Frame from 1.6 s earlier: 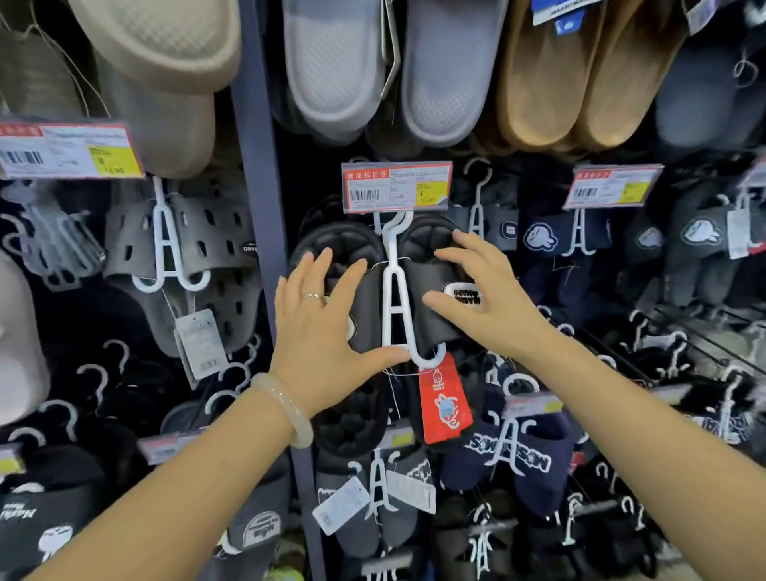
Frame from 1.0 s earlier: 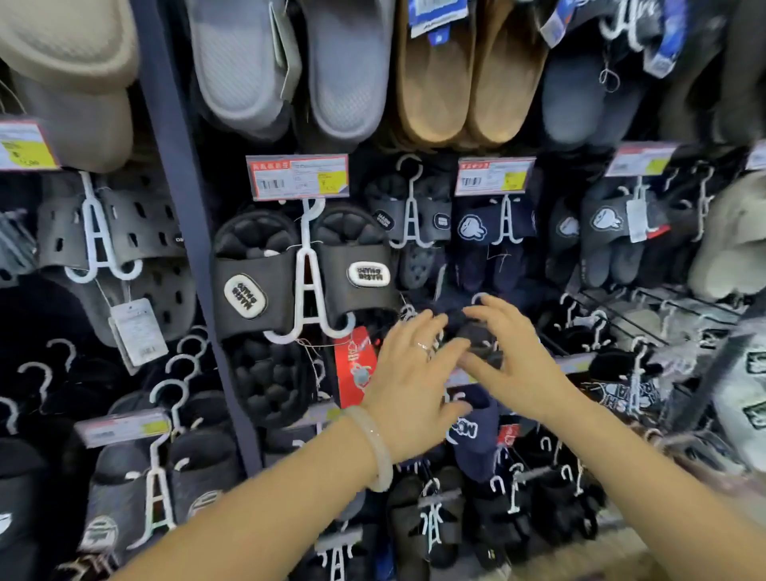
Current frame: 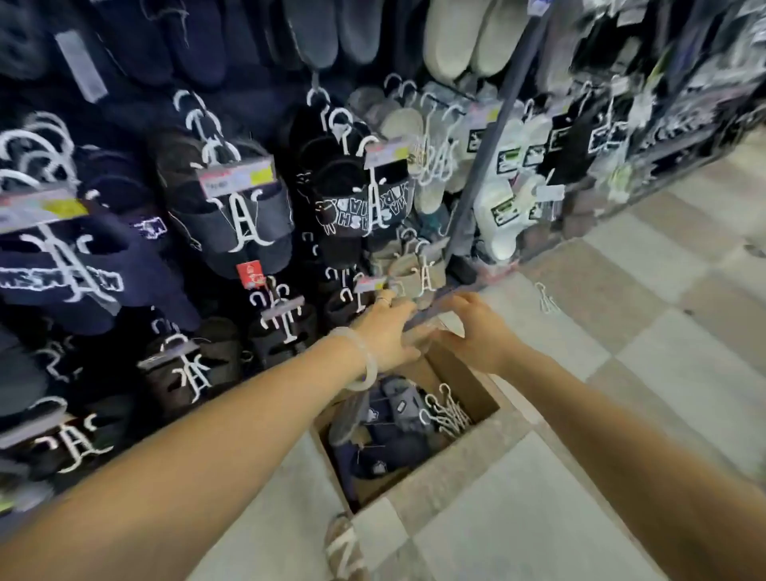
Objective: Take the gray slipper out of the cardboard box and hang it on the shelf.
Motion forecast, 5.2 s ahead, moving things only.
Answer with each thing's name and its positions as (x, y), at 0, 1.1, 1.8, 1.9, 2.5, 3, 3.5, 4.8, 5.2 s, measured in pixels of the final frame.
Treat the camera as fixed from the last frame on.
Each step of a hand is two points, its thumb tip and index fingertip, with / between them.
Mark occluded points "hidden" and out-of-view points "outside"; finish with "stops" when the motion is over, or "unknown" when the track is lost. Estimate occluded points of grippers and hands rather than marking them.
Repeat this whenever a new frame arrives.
pair of gray slippers: (381, 407) (381, 407) (386, 400) (388, 395) (400, 404) stops
white plastic slipper hanger: hidden hidden hidden hidden hidden (440, 419) (436, 405) (402, 403) (403, 411)
left hand: (422, 349)/(415, 305) (389, 399)/(376, 389) (364, 417)/(354, 403) (366, 412)/(355, 402) (390, 422)/(383, 423) (393, 427)/(370, 425) (396, 427)/(369, 405) (387, 378)/(384, 381) (384, 378)/(380, 385)
right hand: (432, 332)/(434, 309) (417, 385)/(414, 379) (409, 413)/(390, 385) (412, 406)/(393, 379) (418, 395)/(401, 374) (444, 412)/(437, 407) (426, 398)/(431, 404) (388, 382)/(387, 383) (415, 399)/(395, 379)

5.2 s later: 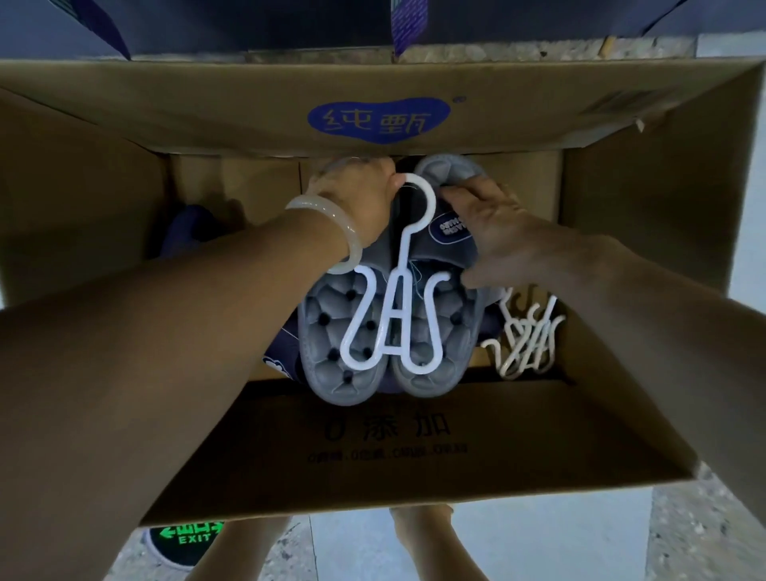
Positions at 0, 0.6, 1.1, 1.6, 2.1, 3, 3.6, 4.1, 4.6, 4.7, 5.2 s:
pair of gray slippers: (395, 281) (392, 285) (379, 295) (390, 299) hidden hidden hidden hidden hidden hidden hidden
white plastic slipper hanger: (399, 294) (392, 271) (382, 275) (388, 275) hidden hidden hidden hidden hidden hidden hidden
left hand: (396, 162)/(380, 173) (365, 145)/(345, 157) (353, 147)/(348, 161) (375, 246)/(370, 219) unknown
right hand: (455, 281)/(435, 181) (466, 290)/(440, 178) (372, 182)/(382, 182) (401, 106)/(416, 142) unknown

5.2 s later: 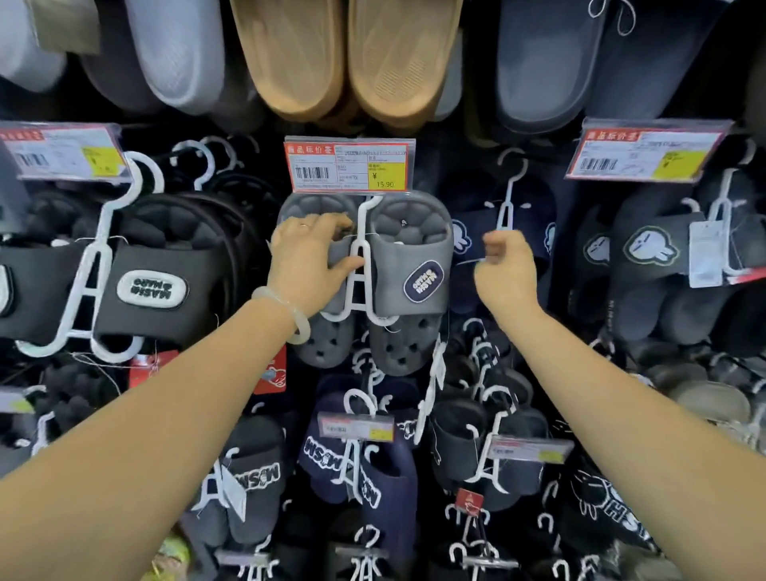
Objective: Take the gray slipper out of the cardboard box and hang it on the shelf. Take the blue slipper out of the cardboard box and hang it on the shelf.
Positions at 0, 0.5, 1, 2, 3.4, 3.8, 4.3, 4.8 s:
white plastic slipper hanger: (425, 407) (418, 420) (421, 401) (492, 483) outside outside outside outside
left hand: (362, 253)/(345, 223) (422, 369)/(414, 355) (407, 367)/(416, 344) (476, 395)/(474, 420) outside outside outside outside
right hand: (484, 265)/(482, 240) (428, 384)/(438, 393) (412, 353)/(432, 360) (474, 397)/(489, 414) outside outside outside outside

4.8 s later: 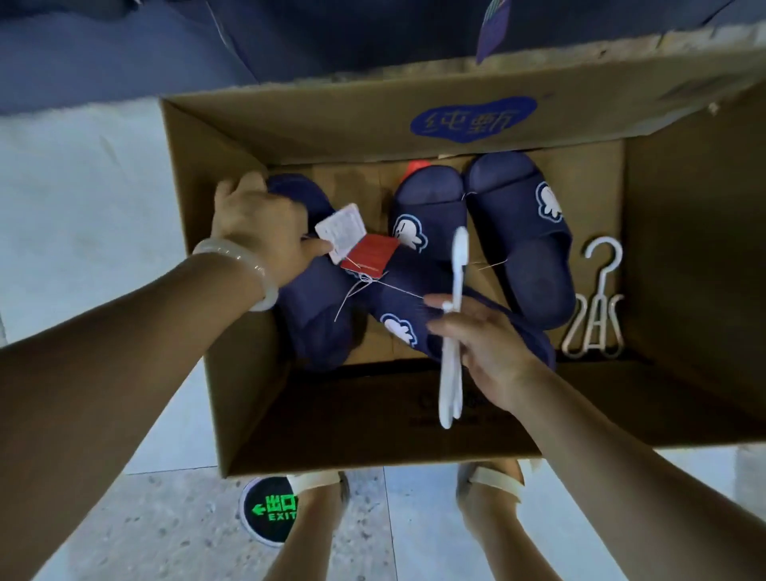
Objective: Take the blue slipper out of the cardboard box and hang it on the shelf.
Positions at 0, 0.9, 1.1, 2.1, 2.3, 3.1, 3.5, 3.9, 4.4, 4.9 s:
pair of navy rabbit slippers with red tags: (377, 287) (533, 253) (525, 258) (448, 275) (446, 288) (438, 282) (438, 286) (440, 285) (439, 293) (465, 286)
white plastic slipper hanger: (452, 329) (697, 297) (690, 305) (540, 275) (511, 247) (485, 232) (483, 243) (488, 259) (494, 264) (506, 291)
left hand: (332, 233)/(291, 230) (455, 194)/(435, 222) (440, 190)/(428, 228) (415, 219)/(423, 194) (452, 223)/(450, 225) (436, 255)/(402, 217) (401, 222)/(409, 211) (421, 271)/(396, 220) (417, 250)/(428, 201) (426, 283)/(451, 213)
right hand: (423, 324)/(416, 300) (667, 261)/(675, 262) (649, 268)/(656, 282) (510, 253)/(520, 257) (484, 212)/(488, 226) (444, 224)/(463, 223) (447, 240)/(452, 217) (457, 254)/(458, 233) (463, 259)/(466, 231) (474, 289)/(482, 252)

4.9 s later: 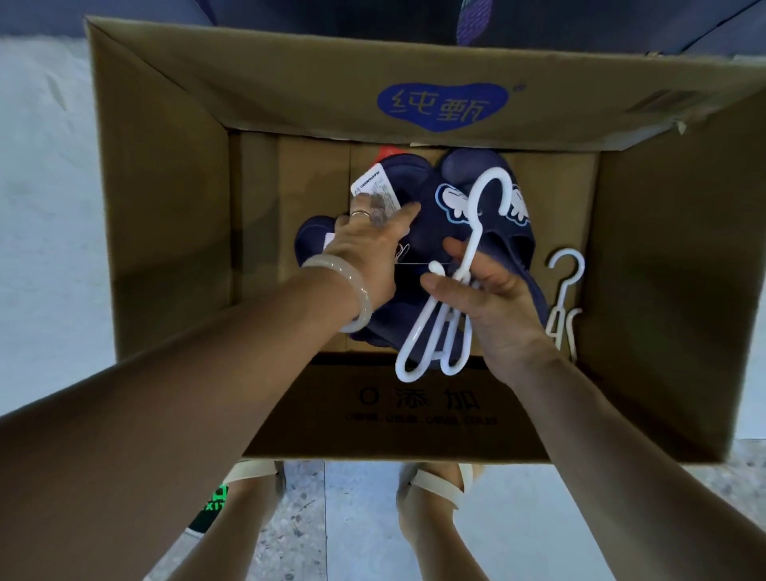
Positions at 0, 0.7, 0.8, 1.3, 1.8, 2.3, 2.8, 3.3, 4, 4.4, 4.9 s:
pair of navy rabbit slippers with red tags: (413, 276) (431, 276) (424, 273) (405, 273) (402, 280) (406, 282) (400, 280) (401, 281) (411, 266) (422, 266) (420, 274)
white plastic slipper hanger: (455, 285) (477, 283) (472, 275) (492, 264) (484, 303) (462, 307) (502, 319) (484, 259) (480, 274) (448, 294) (441, 261)
left hand: (378, 271)/(413, 201) (392, 221)/(399, 222) (381, 209)/(381, 224) (421, 218)/(442, 207) (395, 214)/(365, 228) (386, 235)/(382, 221) (403, 241)/(412, 194) (386, 251)/(418, 177) (409, 191)/(413, 169) (401, 184)/(404, 180) (423, 167)/(410, 180)
right hand: (422, 279)/(435, 242) (442, 273)/(460, 239) (436, 266)/(454, 230) (457, 260)/(443, 238) (466, 316)/(444, 286) (444, 331)/(422, 279) (496, 344)/(468, 284) (456, 272)/(456, 218) (463, 264)/(466, 263) (431, 280)/(434, 286) (415, 244)/(449, 228)

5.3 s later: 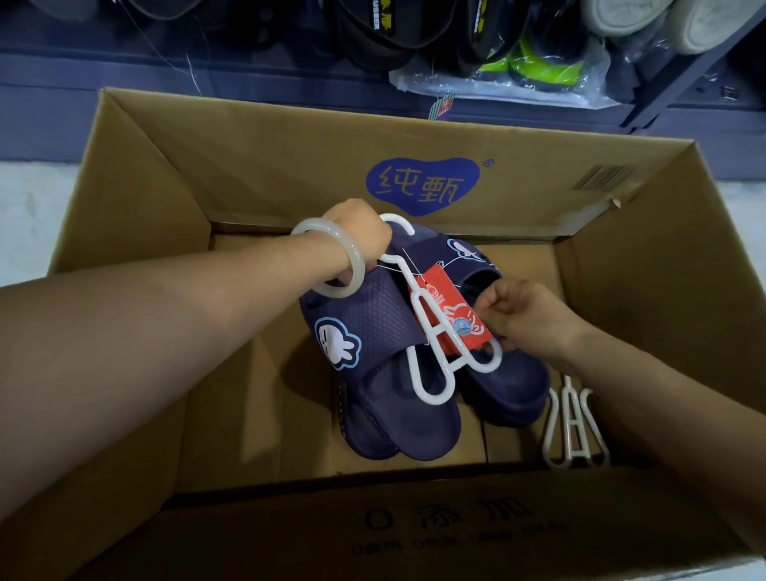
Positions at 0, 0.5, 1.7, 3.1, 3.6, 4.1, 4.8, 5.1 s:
pair of navy rabbit slippers with red tags: (421, 338) (420, 337) (432, 322) (427, 314) hidden hidden hidden hidden
white plastic slipper hanger: (429, 314) (420, 296) (449, 298) (433, 285) hidden hidden hidden hidden
left hand: (372, 231)/(374, 251) (377, 207)/(364, 230) (444, 205)/(418, 208) (431, 225)/(435, 223) unknown
right hand: (468, 313)/(475, 315) (457, 296)/(424, 227) (421, 206)/(421, 225) (441, 162)/(452, 199) unknown

